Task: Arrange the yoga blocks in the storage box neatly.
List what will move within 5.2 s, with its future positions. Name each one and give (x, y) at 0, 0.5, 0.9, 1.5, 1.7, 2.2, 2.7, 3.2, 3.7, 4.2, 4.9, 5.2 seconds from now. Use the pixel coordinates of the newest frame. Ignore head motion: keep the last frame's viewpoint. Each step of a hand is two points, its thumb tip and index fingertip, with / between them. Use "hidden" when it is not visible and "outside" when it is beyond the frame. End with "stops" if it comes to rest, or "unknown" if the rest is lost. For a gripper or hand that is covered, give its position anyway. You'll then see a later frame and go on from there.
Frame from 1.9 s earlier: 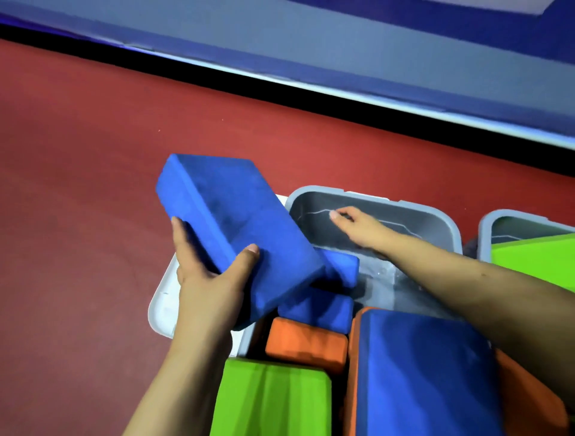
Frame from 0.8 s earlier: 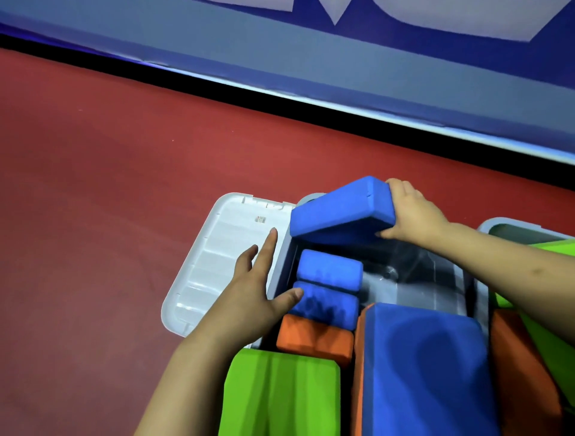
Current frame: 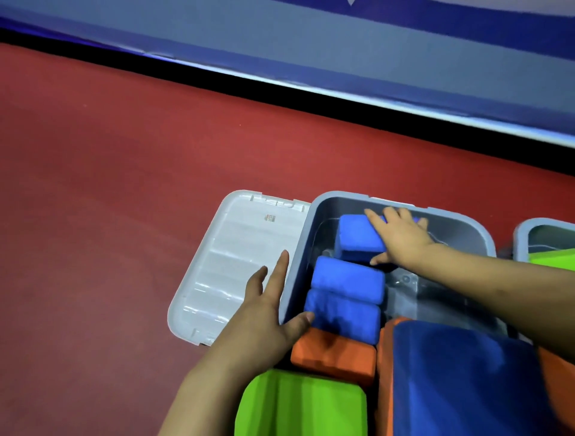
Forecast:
blue yoga block: (368, 236) (353, 245) (337, 241) (353, 251) (413, 276) stops
blue yoga block: (467, 382) (467, 382) (467, 382) (467, 382) (467, 382) outside (504, 270) (484, 291) (445, 307) (418, 314) (440, 326) (451, 333)
green yoga block: (303, 405) (303, 405) (303, 405) (303, 405) (303, 405) outside outside (381, 290) (393, 226) (421, 236) (440, 288) (477, 245)
left hand: (313, 312)/(286, 247) (320, 311)/(296, 249) (314, 313)/(291, 253) (321, 318)/(302, 252) (336, 380)/(332, 295) outside/(364, 379) outside/(350, 372) (370, 331)/(320, 259) (397, 262)/(324, 224) (424, 271)/(362, 236) (448, 335)/(413, 246) (420, 313)/(393, 245)
right hand: (369, 263)/(369, 206) (355, 258)/(371, 220) (331, 255)/(328, 221) (345, 242)/(350, 222) (423, 340)/(412, 300) (485, 419)/(461, 353) outside (481, 303)/(488, 225) (425, 304)/(418, 271) (406, 299)/(401, 288) (468, 336)/(446, 230) (508, 291)/(529, 190)

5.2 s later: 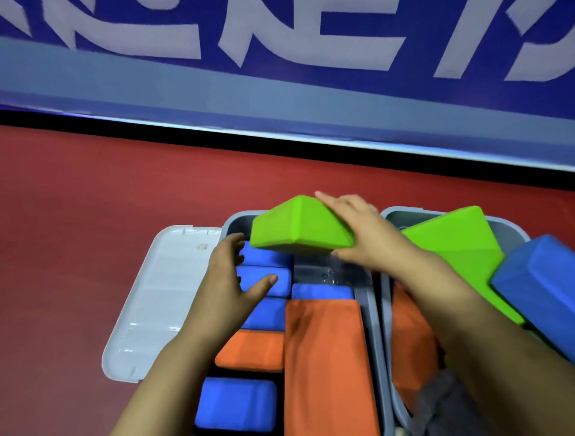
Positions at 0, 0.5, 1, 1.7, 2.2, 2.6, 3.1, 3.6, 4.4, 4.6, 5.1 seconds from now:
green yoga block: (301, 227) (322, 239) (319, 249) (315, 261) (311, 273) (314, 270) (317, 279) (324, 299) stops
orange yoga block: (329, 369) (332, 374) (334, 374) (216, 294) (213, 267) (224, 269) (278, 300) (392, 302) (360, 325) (366, 349) (352, 331)
left hand: (271, 280)/(247, 236) (323, 339)/(278, 323) (330, 366)/(293, 347) (225, 289)/(184, 267) (222, 265)/(179, 241) (232, 272)/(192, 239) (268, 331)/(259, 255) (316, 374)/(309, 357) (295, 386)/(309, 379) (280, 350)/(286, 354) (262, 377)/(243, 388)
right hand: (331, 254)/(318, 186) (349, 246)/(326, 199) (342, 246)/(299, 222) (332, 273)/(309, 238) (305, 293)/(310, 261) (304, 284)/(310, 256) (314, 309)/(314, 219) (412, 321)/(432, 257) (397, 343)/(400, 273) (396, 365)/(391, 293) (369, 331)/(373, 266)

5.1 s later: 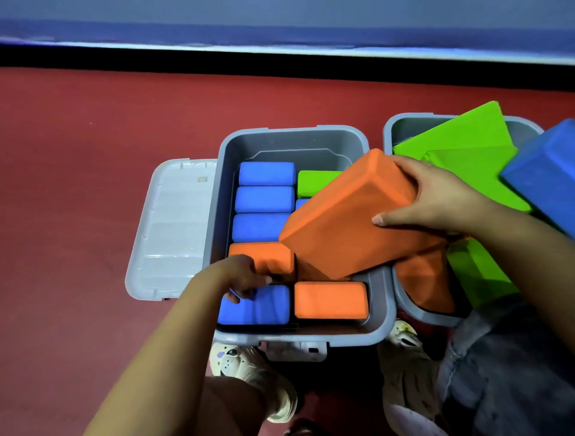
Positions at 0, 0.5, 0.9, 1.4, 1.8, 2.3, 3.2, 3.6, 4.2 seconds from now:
green yoga block: (316, 183) (316, 183) (316, 183) (316, 183) (316, 183) (316, 183) (349, 166) (344, 165) (341, 162)
orange yoga block: (358, 218) (345, 153) (366, 131) (352, 136) (352, 172) (349, 187) (406, 100) (407, 100) (403, 103)
orange yoga block: (330, 254) (330, 254) (330, 254) (340, 269) (331, 274) (325, 272) stops
left hand: (272, 277)/(256, 287) (267, 295)/(262, 286) (277, 240)/(267, 248) (338, 268)/(315, 262) (314, 264)/(314, 263) (299, 276)/(308, 263) (326, 195)/(314, 165) (318, 193)/(314, 158) (326, 173)/(312, 151)
right hand: (374, 220)/(379, 157) (357, 159)/(401, 111) (375, 148)/(427, 93) (367, 151)/(397, 94) (375, 178)/(382, 123) (367, 198)/(374, 141) (403, 110)/(468, 74) (402, 110)/(469, 74) (401, 114)/(459, 75)

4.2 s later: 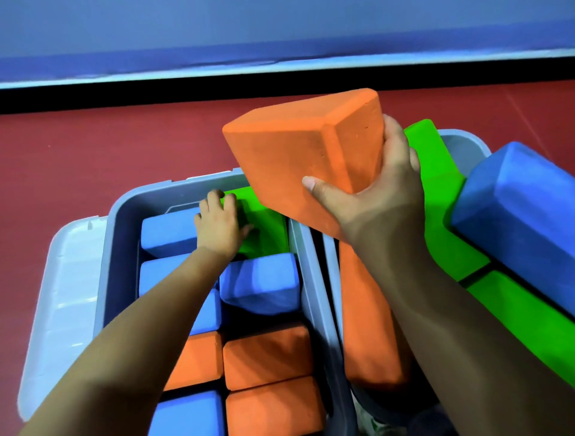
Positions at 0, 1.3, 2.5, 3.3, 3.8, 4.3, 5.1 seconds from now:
green yoga block: (259, 225) (249, 211) stops
orange yoga block: (307, 160) (251, 288) (264, 311) (265, 296) (261, 306) (275, 325) (275, 325)
gray storage box with white lid: (445, 270) (445, 270) (445, 270) (445, 270) (445, 270) (445, 270) (446, 294)
left hand: (253, 227)/(230, 202) (201, 326)/(203, 299) (238, 321)/(223, 291) (237, 330)/(235, 300) (240, 338)/(233, 305) (257, 355)/(250, 320) outside
right hand: (305, 179)/(374, 114) (258, 310)/(217, 233) (224, 332)/(235, 288) (234, 308)/(237, 273) (235, 322)/(234, 283) (295, 418)/(316, 325) outside

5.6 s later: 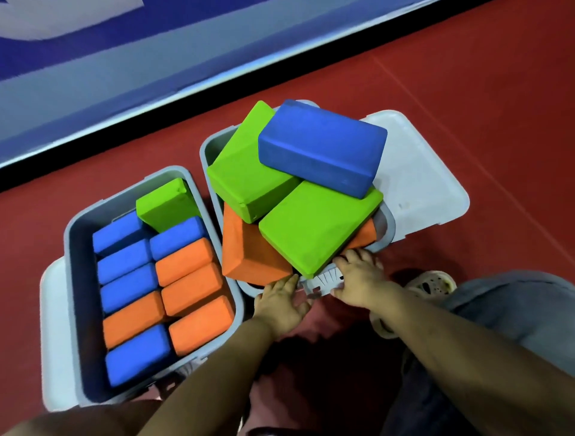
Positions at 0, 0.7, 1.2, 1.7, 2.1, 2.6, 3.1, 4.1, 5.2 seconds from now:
gray storage box with white lid: (295, 205) (303, 226) stops
blue yoga block: (322, 148) (322, 148) (328, 162) (291, 141) (171, 228) (158, 264) (229, 161) (239, 160) (239, 160)
green yoga block: (319, 223) (333, 245) (343, 244) (359, 216) (327, 150) (328, 200) (358, 187) (385, 163) (388, 158)
orange yoga block: hidden hidden hidden (311, 239) (311, 239) (311, 239) (311, 239) (334, 224) (330, 222)
orange yoga block: (363, 235) (363, 235) (363, 235) (363, 235) (363, 235) (363, 235) (363, 235) (363, 235) (357, 251)
left hand: (312, 298)/(297, 270) (294, 246)/(288, 271) (316, 152)/(286, 179) (258, 137)/(245, 156) (112, 236)/(106, 231) (143, 240)/(111, 202) (234, 190)/(245, 126) (335, 250)/(323, 254) (332, 236)/(332, 271)
right hand: (328, 289)/(333, 256) (362, 230)/(368, 242) (364, 209)/(386, 217) (373, 189)/(417, 168) (315, 178)/(384, 116) (309, 204)/(342, 160) (342, 170)/(381, 142) (383, 176)/(427, 137) (386, 167)/(428, 125)

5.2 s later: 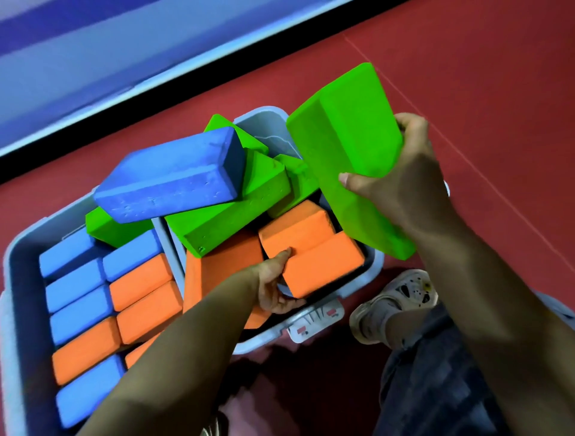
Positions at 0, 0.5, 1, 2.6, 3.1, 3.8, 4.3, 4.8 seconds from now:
green yoga block: (352, 157) (359, 155) (356, 156) (354, 158) (324, 174) (213, 137) (237, 112) (245, 91)
orange yoga block: (220, 279) (220, 279) (220, 279) (220, 279) (234, 274) (177, 297) (180, 311) (261, 294)
orange yoga block: (296, 230) (298, 233) (300, 234) (313, 238) (301, 250) stops
left hand: (298, 247)/(300, 284) (292, 256)/(276, 255) (290, 265)/(281, 222) (284, 251)/(284, 237) (244, 292)/(198, 273) (149, 271)/(103, 251) (172, 352)/(170, 241) (265, 303)/(282, 226)
right hand: (340, 176)/(387, 123) (345, 172)/(392, 122) (342, 174)/(390, 122) (342, 174)/(384, 124) (321, 184)/(358, 131) (225, 169)/(274, 110) (248, 148)/(303, 99) (254, 150)/(316, 94)

